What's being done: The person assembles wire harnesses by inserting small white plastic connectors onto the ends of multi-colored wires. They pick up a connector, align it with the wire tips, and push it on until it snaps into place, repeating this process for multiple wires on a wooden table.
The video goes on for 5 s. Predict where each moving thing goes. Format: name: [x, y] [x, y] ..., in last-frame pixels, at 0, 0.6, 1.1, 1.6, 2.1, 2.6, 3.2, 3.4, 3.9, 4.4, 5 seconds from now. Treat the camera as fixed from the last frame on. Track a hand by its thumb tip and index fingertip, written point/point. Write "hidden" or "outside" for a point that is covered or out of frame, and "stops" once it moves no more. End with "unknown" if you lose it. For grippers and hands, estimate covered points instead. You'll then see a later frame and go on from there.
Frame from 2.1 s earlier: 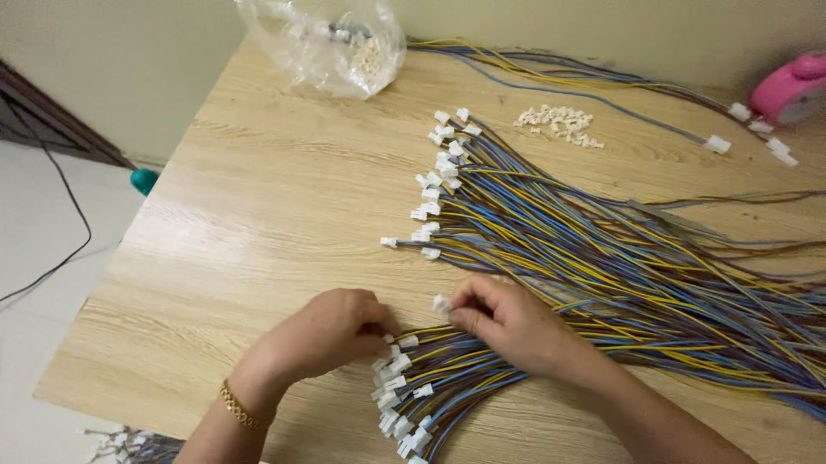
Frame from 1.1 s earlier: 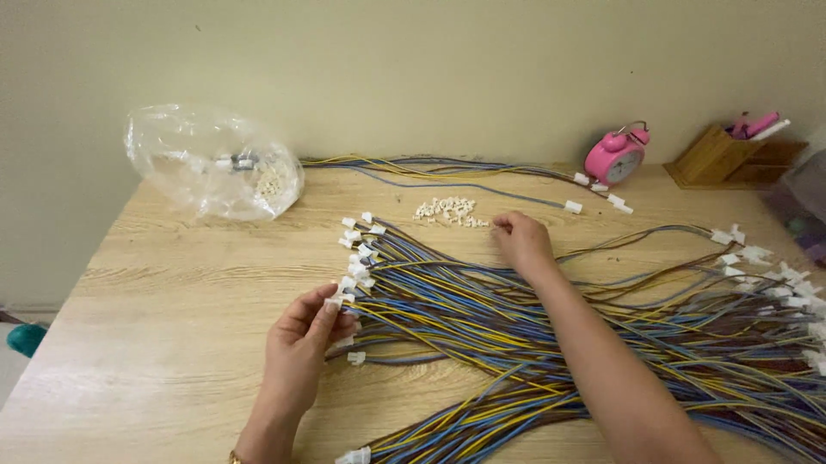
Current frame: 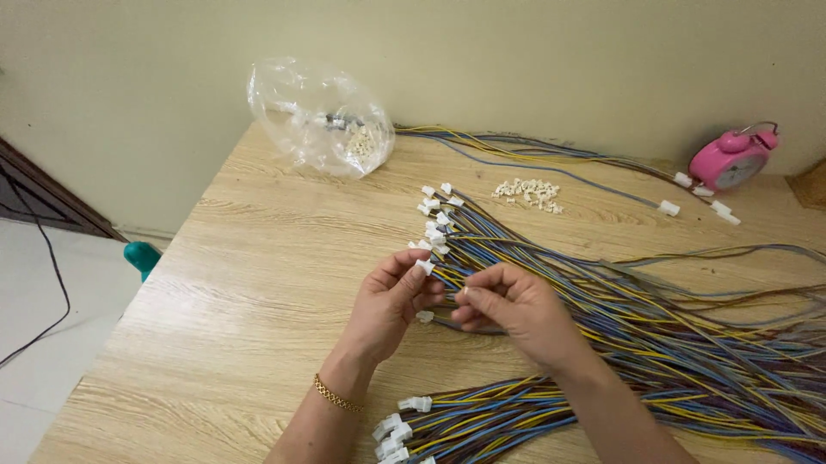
wire harness with white connector: [425, 267] [421, 269] [423, 268] [426, 271] [424, 269] [439, 274] [447, 277] [449, 278] [445, 279] [447, 282] [427, 268]
small white plastic clip: [465, 291] [444, 314] [459, 299] [457, 293] [472, 290] [458, 285] hidden hidden hidden hidden hidden
left hand: [418, 268]/[426, 256] [412, 267]/[417, 255] [420, 270]/[425, 262] [428, 274]/[429, 266] [425, 270]/[426, 269] [435, 276]/[436, 274] [441, 279]/[443, 277] [441, 280]/[443, 278] [435, 281]/[439, 278] [439, 285]/[445, 284] [419, 272]/[423, 269]
right hand: [478, 291]/[472, 286] [447, 317]/[442, 311] [455, 305]/[455, 295] [456, 300]/[454, 290] [469, 298]/[468, 283] [465, 286]/[456, 281] [460, 282]/[450, 277] [462, 281]/[453, 284] [460, 286]/[452, 281] [460, 284]/[452, 283] [579, 221]/[582, 213]

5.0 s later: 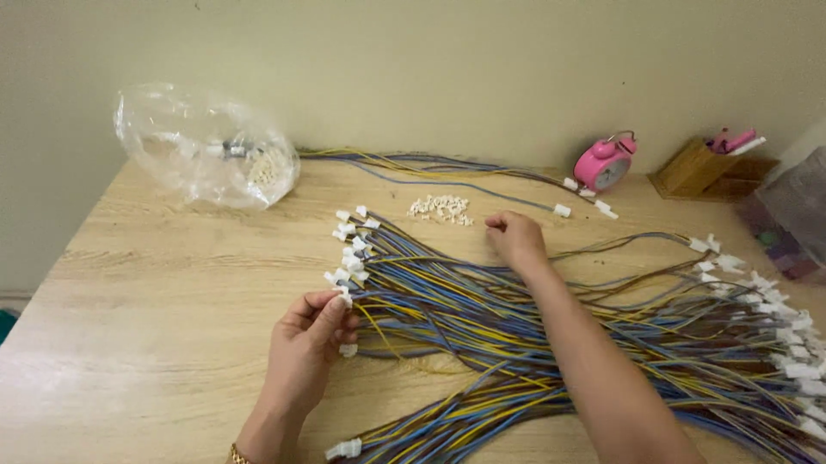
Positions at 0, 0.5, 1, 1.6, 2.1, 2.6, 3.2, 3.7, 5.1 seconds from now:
wire harness with white connector: [345, 298] [348, 298] [337, 294] [345, 303] [345, 302] [354, 303] [351, 303] [359, 327] [341, 433]
wire harness with white connector: hidden hidden hidden hidden hidden hidden hidden [346, 287] [357, 306]
small white plastic clip: hidden [468, 227] [368, 330] [360, 308] [356, 311] hidden hidden hidden hidden
left hand: [337, 304]/[342, 299] [340, 302]/[345, 299] [330, 297]/[333, 294] [340, 303]/[341, 296] [341, 304]/[342, 297] [349, 306]/[352, 302] [343, 304]/[347, 298] [337, 291]/[338, 289] [352, 309]/[366, 291]
right hand: [491, 229]/[492, 221] [471, 229]/[482, 225] [382, 337]/[371, 330] [367, 305]/[357, 303] [368, 311]/[359, 304] [366, 307]/[360, 300] [370, 304]/[361, 310] [373, 318]/[365, 321] [396, 314]/[391, 314]

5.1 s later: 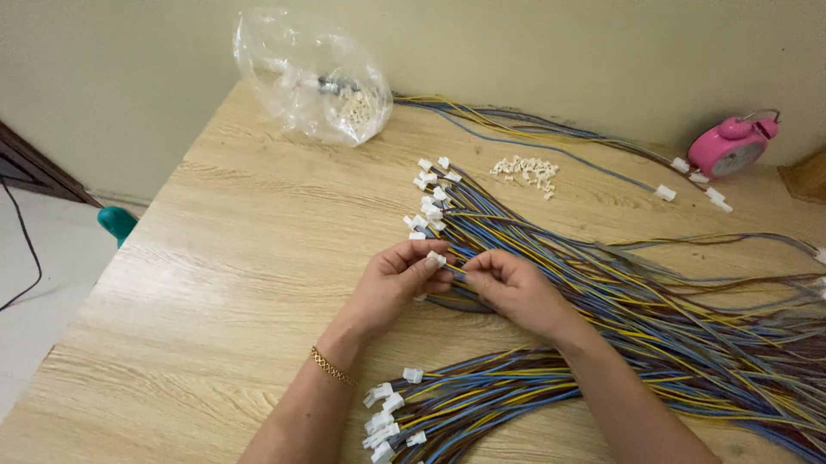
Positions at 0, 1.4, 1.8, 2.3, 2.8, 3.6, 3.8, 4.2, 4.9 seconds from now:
small white plastic clip: hidden [563, 204] [564, 209] [552, 204] [472, 274] [473, 274] [471, 275] [471, 269] [484, 258]
left hand: [433, 260]/[447, 246] [424, 263]/[430, 256] [424, 262]/[430, 256] [426, 259]/[433, 253] [432, 253]/[438, 243] [433, 252]/[440, 241] [435, 253]/[441, 241] [436, 255]/[442, 245] [451, 263]/[454, 260]
right hand: [472, 274]/[466, 274] [568, 197]/[563, 202] [572, 198]/[558, 203] [571, 202]/[562, 203] [476, 278]/[470, 272] [481, 277]/[471, 268] [480, 277]/[470, 270] [471, 272]/[469, 261] [486, 261]/[484, 247]

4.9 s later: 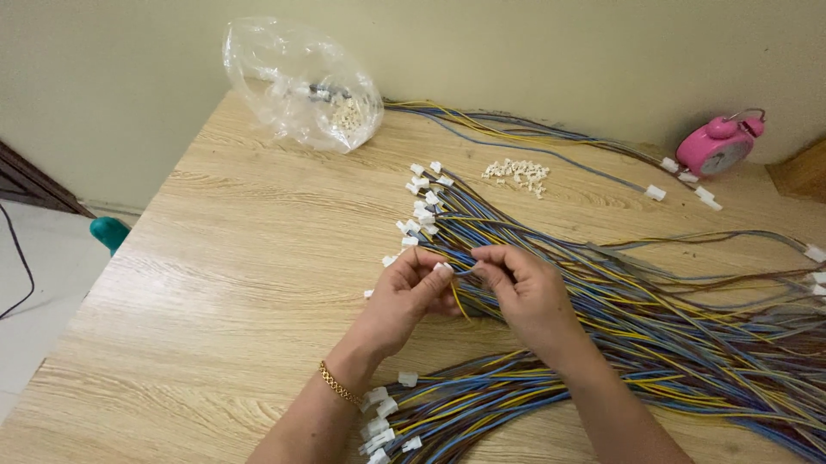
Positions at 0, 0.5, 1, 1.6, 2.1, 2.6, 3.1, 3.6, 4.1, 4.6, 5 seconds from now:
wire harness with white connector: [444, 269] [438, 266] [446, 264] [450, 269] [450, 265] [451, 266] [451, 270] [436, 263] stops
small white plastic clip: [478, 266] [454, 284] hidden hidden hidden hidden hidden hidden hidden hidden hidden
small white plastic clip: hidden hidden hidden hidden hidden hidden hidden [545, 202] [544, 201] [446, 289] [437, 277]
left hand: [445, 271]/[447, 267] [441, 267]/[440, 261] [445, 270]/[444, 264] [445, 269]/[448, 268] [443, 267]/[446, 264] [444, 268]/[450, 266] [448, 274]/[451, 273] [429, 264]/[432, 265] [431, 261]/[432, 263] [427, 256]/[429, 256] [430, 258]/[432, 256]
right hand: [479, 268]/[477, 254] [463, 287]/[457, 279] [477, 273]/[467, 272] [465, 277]/[457, 266] [464, 278]/[453, 271] [465, 277]/[455, 271] [463, 280]/[455, 278] [546, 208]/[552, 203] [545, 204]/[553, 206] [465, 290]/[455, 280] [443, 283]/[430, 275]

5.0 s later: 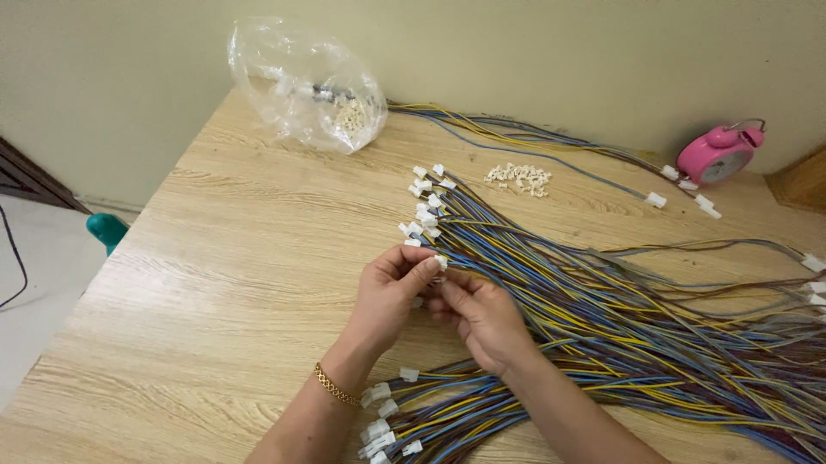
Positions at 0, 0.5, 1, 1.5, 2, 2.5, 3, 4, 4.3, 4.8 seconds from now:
wire harness with white connector: [440, 262] [447, 268] [448, 267] [449, 266] [445, 364] [437, 359] [390, 390] stops
wire harness with white connector: hidden hidden hidden hidden [434, 247] [428, 247] [445, 265] [431, 274] stops
small white plastic clip: hidden hidden hidden hidden hidden hidden hidden [539, 193] [551, 213] [551, 215]
left hand: [432, 261]/[434, 260] [440, 269]/[442, 268] [439, 267]/[443, 266] [441, 268]/[446, 266] [430, 248]/[426, 246] [435, 246]/[436, 247] [443, 272]/[455, 260] [432, 277]/[438, 270] stops
right hand: [445, 286]/[432, 278] [458, 276]/[449, 271] [457, 275]/[447, 275] [460, 275]/[451, 273] [443, 369]/[455, 360] [440, 368]/[444, 356] [465, 280]/[467, 282] [541, 194]/[547, 194] [559, 212]/[559, 207] [554, 216]/[553, 211]

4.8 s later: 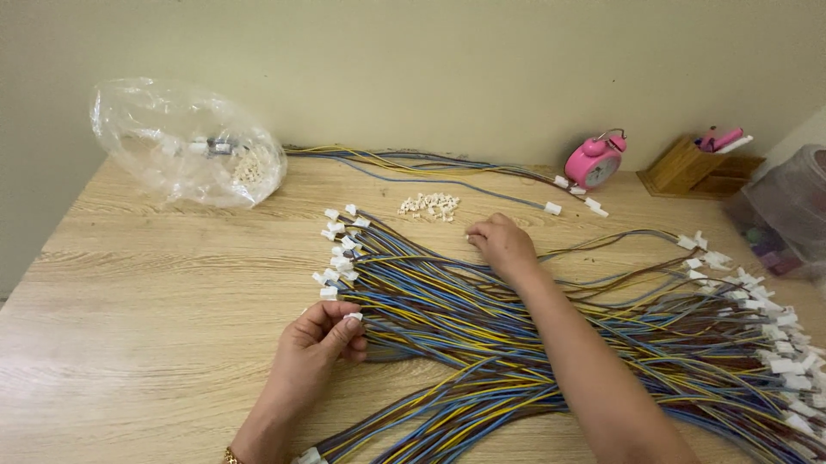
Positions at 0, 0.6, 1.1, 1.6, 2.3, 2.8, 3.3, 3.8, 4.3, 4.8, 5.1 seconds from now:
wire harness with white connector: [352, 317] [356, 317] [358, 315] [359, 316] [358, 315] [369, 317] [376, 315] [369, 311] [367, 309] [368, 308] [375, 307]
small white plastic clip: [467, 237] [420, 292] [400, 325] [397, 327] [394, 339] [392, 336] hidden hidden hidden hidden hidden
left hand: [352, 319]/[358, 312] [355, 318]/[359, 314] [358, 317]/[362, 310] [359, 316]/[362, 310] [362, 312]/[365, 314] [369, 318]/[370, 313] [366, 315]/[378, 308] [363, 311]/[371, 306] [359, 310]/[366, 303] [357, 310]/[366, 303] [365, 312]/[369, 303]
right hand: [470, 239]/[469, 233] [429, 291]/[417, 284] [405, 331]/[394, 319] [404, 335]/[394, 320] [395, 349]/[387, 333] [396, 342]/[384, 327] [390, 322]/[385, 309] [382, 315]/[377, 310] [383, 314]/[373, 319] [379, 314]/[370, 308] [385, 313]/[374, 308]

